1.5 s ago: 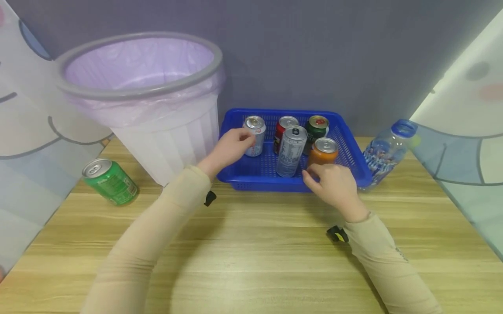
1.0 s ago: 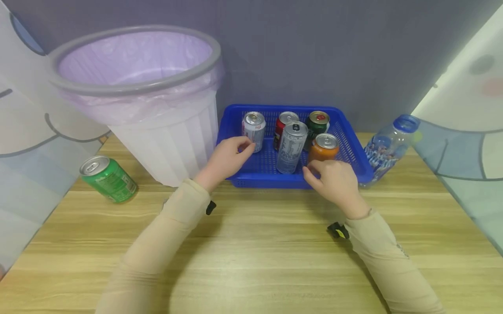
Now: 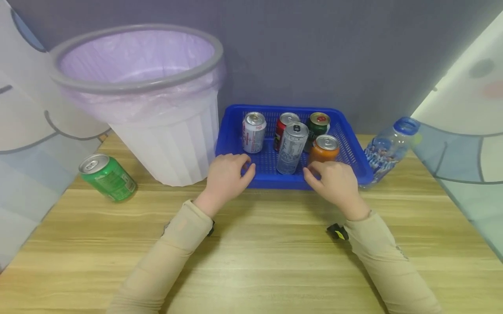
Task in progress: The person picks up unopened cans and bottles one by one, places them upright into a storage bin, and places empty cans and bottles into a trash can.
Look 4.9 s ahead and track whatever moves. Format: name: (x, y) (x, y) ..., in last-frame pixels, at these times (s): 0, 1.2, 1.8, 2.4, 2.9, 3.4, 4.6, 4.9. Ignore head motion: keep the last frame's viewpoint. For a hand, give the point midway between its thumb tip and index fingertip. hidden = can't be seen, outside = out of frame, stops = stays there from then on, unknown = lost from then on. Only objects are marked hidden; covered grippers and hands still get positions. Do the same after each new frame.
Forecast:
left hand: (249, 166) (248, 178) (246, 181) (235, 181) (209, 169) (169, 152) (72, 139) (87, 144)

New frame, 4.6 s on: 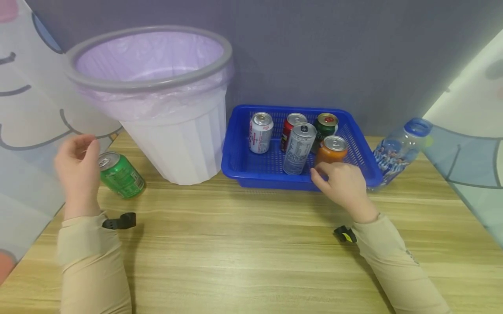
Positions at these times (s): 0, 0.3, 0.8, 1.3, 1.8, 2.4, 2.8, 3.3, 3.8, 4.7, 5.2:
bright green soda can: (120, 175) (120, 175) (119, 175) (118, 175) (116, 175) (117, 174) (117, 174) (117, 171) (109, 164) (84, 156) (83, 162)
left hand: (85, 137) (99, 142) (105, 148) (108, 153) (108, 158) (106, 157) (106, 157) (105, 153) (96, 146) (75, 133) (83, 139)

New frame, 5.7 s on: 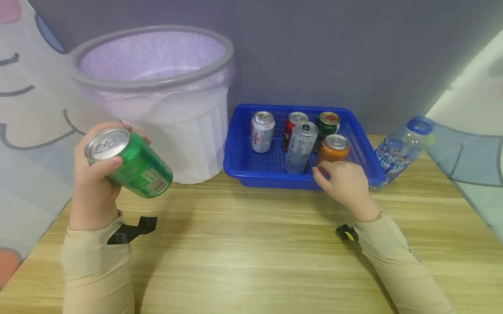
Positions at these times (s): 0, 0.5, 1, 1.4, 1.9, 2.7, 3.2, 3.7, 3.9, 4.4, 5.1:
bright green soda can: (131, 162) (149, 168) (176, 171) (195, 176) (212, 180) (224, 171) (233, 152) (242, 143) (244, 144) (251, 146) (257, 149)
left hand: (121, 144) (143, 150) (175, 154) (197, 159) (218, 166) (229, 153) (235, 130) (240, 122) (243, 122) (257, 124) (266, 133)

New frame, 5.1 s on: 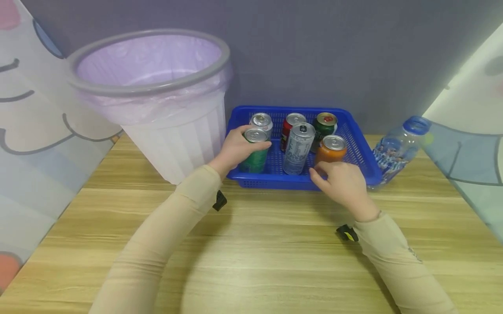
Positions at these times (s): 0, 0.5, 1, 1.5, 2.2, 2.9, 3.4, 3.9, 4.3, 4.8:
left hand: (264, 135) (267, 139) (268, 141) (268, 139) (270, 139) (270, 140) (268, 138) (255, 142) (236, 126) (175, 77)

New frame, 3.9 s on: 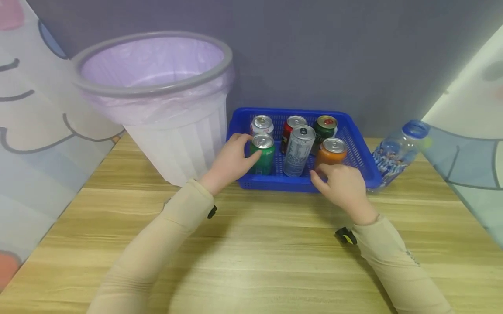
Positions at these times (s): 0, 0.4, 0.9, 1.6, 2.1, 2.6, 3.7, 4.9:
left hand: (256, 144) (238, 128) (179, 78) (159, 81) stops
right hand: (320, 177) (320, 177) (320, 176) (321, 177) (320, 174) (357, 146) (419, 133) (423, 131)

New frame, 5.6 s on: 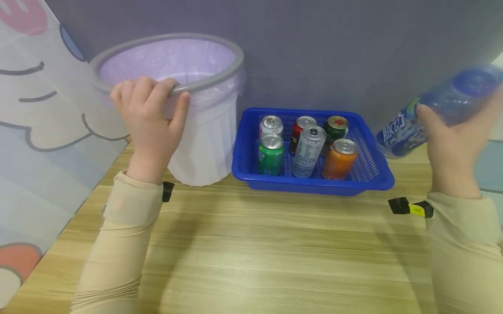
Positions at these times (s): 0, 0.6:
clear plastic bottle with blue label: (432, 113) (343, 87)
right hand: (472, 87) (386, 44)

